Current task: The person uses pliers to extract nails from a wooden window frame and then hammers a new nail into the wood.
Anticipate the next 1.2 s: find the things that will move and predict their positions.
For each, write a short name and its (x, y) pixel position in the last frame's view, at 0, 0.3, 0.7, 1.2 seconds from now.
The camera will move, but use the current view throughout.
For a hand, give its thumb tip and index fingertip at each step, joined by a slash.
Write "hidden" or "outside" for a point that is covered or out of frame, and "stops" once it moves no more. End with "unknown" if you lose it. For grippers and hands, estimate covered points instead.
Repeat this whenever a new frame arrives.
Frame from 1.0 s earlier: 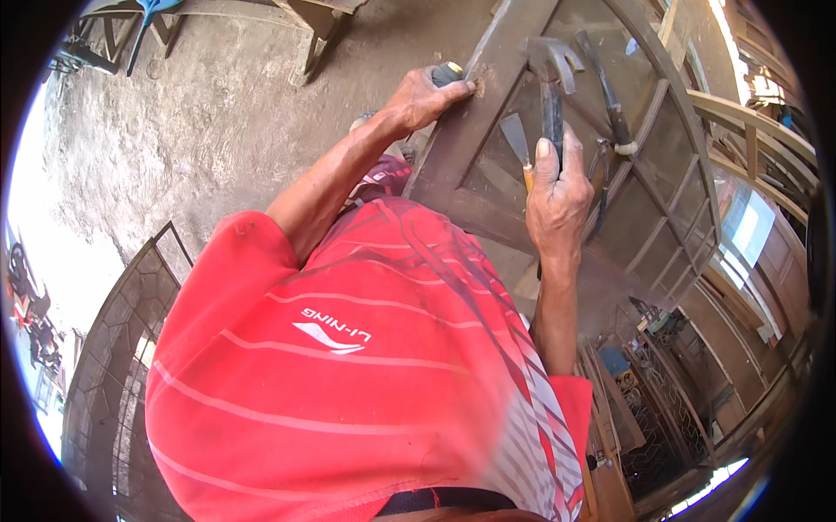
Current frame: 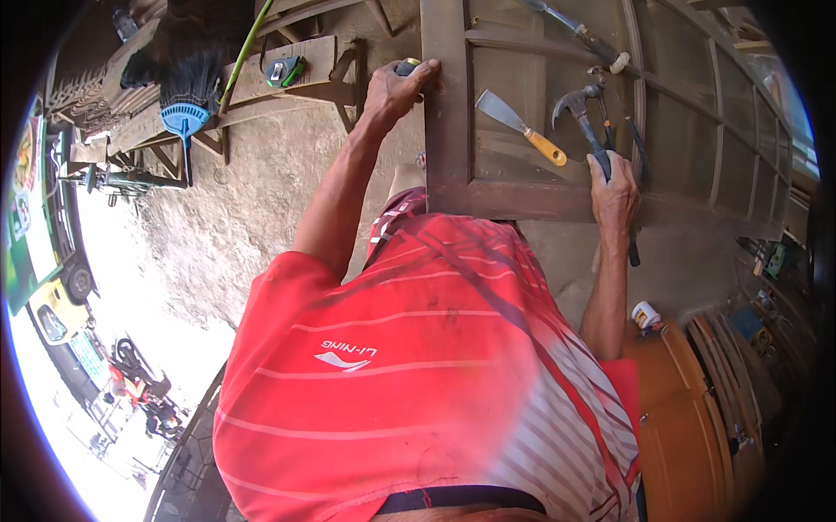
claw hammer with dark handle: (600, 154) (612, 180) stops
putty knife with yellow handle: (524, 129) (519, 127) (584, 115) (657, 145)
chisel with black and yellow handle: (406, 68) (396, 67) (438, 81) (561, 141)
left hand: (437, 63)/(425, 80) (419, 62)/(416, 80) (465, 93)/(443, 74) (555, 161)/(572, 131)
right hand: (594, 159)/(608, 154) (549, 149)/(565, 135) (585, 138)/(600, 129) (654, 153)/(658, 151)

